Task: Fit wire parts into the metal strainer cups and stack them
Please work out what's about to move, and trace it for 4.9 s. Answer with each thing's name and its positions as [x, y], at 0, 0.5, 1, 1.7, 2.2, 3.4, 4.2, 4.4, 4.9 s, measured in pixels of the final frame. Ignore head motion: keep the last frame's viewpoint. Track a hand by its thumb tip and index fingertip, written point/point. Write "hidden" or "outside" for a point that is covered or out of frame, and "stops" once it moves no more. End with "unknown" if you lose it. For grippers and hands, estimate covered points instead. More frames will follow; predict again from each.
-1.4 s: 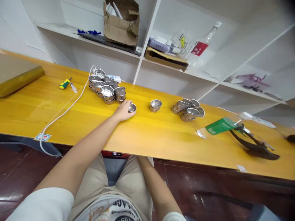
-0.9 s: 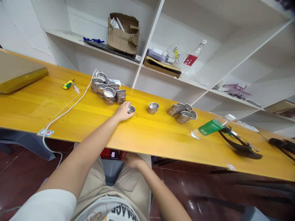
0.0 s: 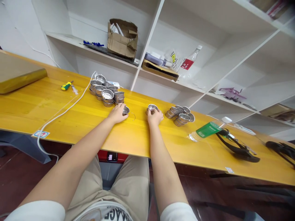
metal strainer cup: [153, 109] [129, 108] [131, 113] [131, 113] [123, 102] [126, 107] stops
left hand: [128, 115]/[127, 106] [129, 112]/[131, 99] [130, 117]/[137, 108] [129, 116]/[137, 105] [128, 105]/[123, 96] [129, 111]/[126, 101] stops
right hand: [149, 110]/[151, 110] [127, 113]/[128, 110] [134, 109]/[135, 110] [134, 104]/[138, 114] [154, 100]/[149, 111] [138, 111]/[136, 114] [136, 114]/[135, 115] [136, 113]/[135, 115] [146, 113]/[148, 112]

